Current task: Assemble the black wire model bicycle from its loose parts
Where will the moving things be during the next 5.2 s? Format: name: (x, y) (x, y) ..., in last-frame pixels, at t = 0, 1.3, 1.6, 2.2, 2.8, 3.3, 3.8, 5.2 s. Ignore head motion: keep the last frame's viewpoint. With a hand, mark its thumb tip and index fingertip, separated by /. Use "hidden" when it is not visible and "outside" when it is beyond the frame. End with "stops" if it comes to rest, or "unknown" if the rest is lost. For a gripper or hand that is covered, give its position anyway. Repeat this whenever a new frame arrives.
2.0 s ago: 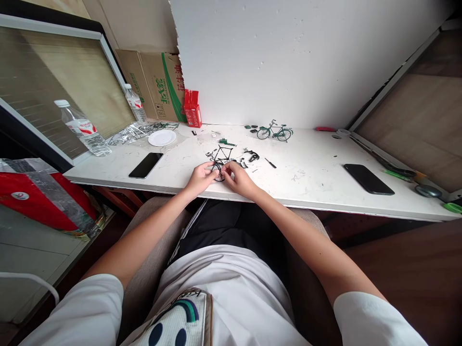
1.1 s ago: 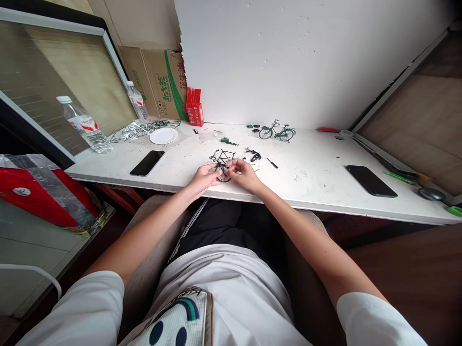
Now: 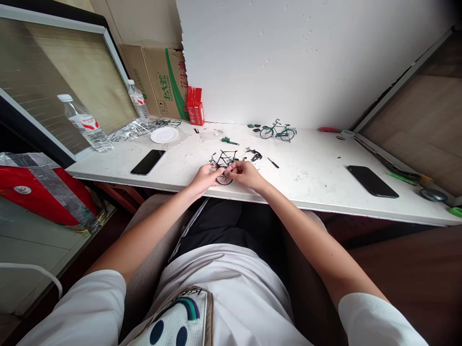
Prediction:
left hand: (226, 167)/(223, 168) (227, 167)/(221, 168) (227, 167)/(221, 167) (229, 173)/(225, 169) (233, 178)/(227, 167) stops
right hand: (225, 174)/(227, 174) (227, 177)/(225, 172) (228, 175)/(227, 176) (227, 170)/(229, 171) (230, 164)/(235, 178) (231, 169)/(232, 171) stops

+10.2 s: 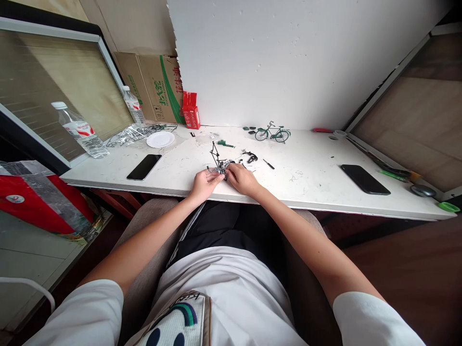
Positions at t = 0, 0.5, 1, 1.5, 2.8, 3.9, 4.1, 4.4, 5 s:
left hand: (226, 176)/(220, 173) (223, 171)/(219, 169) (222, 170)/(220, 168) (224, 175)/(221, 171) (221, 170)/(220, 168) stops

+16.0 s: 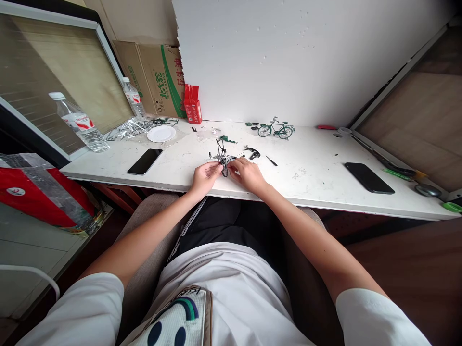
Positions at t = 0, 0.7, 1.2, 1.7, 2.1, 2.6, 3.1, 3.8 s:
black model bicycle frame with wheel: (222, 160) (222, 159) (223, 159) (222, 158) (219, 157) (223, 156) (212, 164) (211, 167)
left hand: (223, 166)/(221, 164) (223, 167)/(221, 163) (223, 167)/(221, 164) (223, 167)/(221, 164) (224, 166)/(214, 160) (218, 160)/(211, 156) (205, 152)/(208, 157) (208, 154)/(211, 159)
right hand: (230, 168)/(229, 170) (230, 168)/(229, 170) (229, 169)/(229, 172) (228, 168)/(228, 169) (222, 174)/(223, 171) (229, 165)/(234, 173) (239, 155)/(237, 165) (236, 154)/(237, 156)

